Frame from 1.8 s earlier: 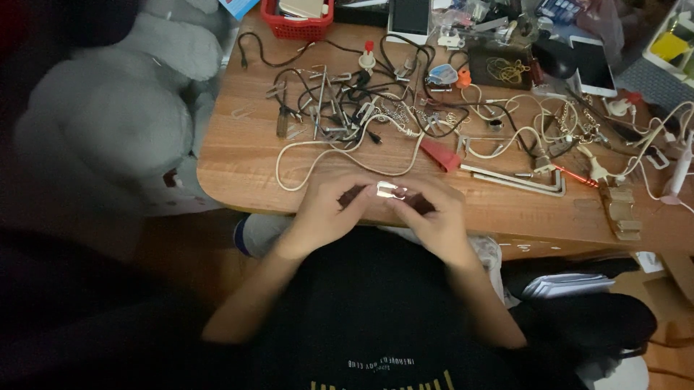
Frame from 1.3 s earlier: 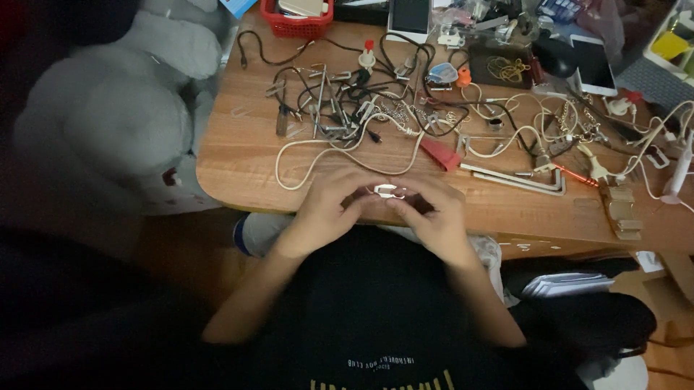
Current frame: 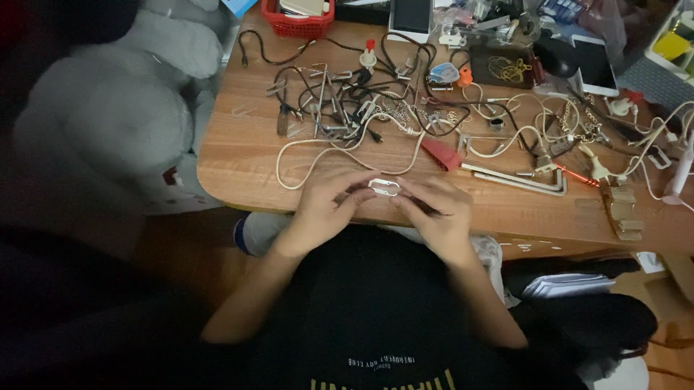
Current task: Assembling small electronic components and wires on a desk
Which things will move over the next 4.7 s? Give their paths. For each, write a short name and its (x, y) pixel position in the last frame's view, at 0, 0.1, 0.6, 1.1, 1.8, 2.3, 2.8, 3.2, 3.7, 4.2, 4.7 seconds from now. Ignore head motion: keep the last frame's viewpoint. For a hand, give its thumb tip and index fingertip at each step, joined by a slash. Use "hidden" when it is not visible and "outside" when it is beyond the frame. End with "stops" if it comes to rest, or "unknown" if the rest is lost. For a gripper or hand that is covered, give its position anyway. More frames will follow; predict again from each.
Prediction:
right hand: (392, 200)/(397, 182) (394, 200)/(398, 183) (395, 196)/(398, 181) (402, 187)/(401, 189) (393, 197)/(400, 166) (389, 200)/(396, 178) stops

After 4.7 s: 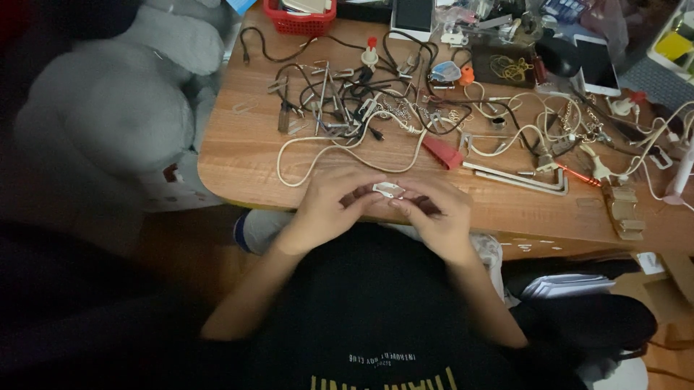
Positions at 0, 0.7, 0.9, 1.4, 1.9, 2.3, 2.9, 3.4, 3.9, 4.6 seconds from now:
small silver metal clip with ring: (388, 190) (383, 191) (379, 192) (377, 191) (377, 192) (441, 193) (426, 185) (420, 191) (414, 202) (414, 200)
left hand: (383, 198)/(388, 178) (388, 204)/(386, 171) (393, 203)/(385, 172) (386, 201)/(385, 172) (387, 207)/(383, 169) (387, 213)/(381, 168) (393, 211)/(373, 213) stops
right hand: (389, 200)/(397, 179) (385, 201)/(388, 187) (379, 200)/(383, 187) (381, 205)/(384, 191) (378, 206)/(382, 194) (440, 207)/(454, 197) (425, 196)/(434, 183) (422, 202)/(429, 190) (419, 212)/(426, 197) (420, 211)/(424, 196)

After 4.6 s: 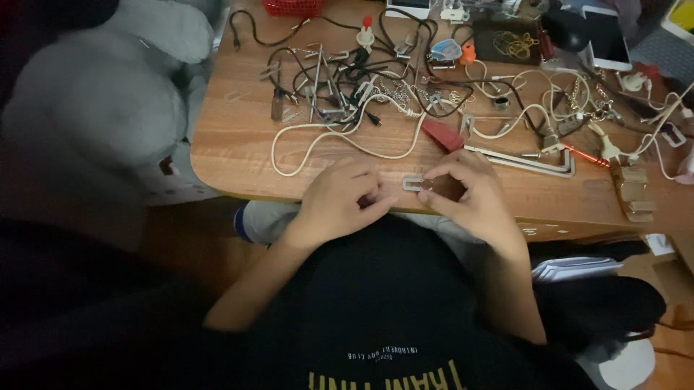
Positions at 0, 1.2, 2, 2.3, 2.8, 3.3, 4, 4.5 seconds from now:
left hand: (393, 198)/(370, 202) (395, 201)/(371, 201) (397, 206)/(372, 200) (399, 205)/(372, 202) (398, 206)/(378, 198) (403, 215)/(398, 184) stops
right hand: (421, 195)/(425, 179) (424, 191)/(425, 174) (424, 192)/(425, 173) (424, 191)/(425, 173) (425, 191)/(425, 173) (432, 180)/(434, 169) (439, 172)/(440, 166) (438, 171)/(437, 167)

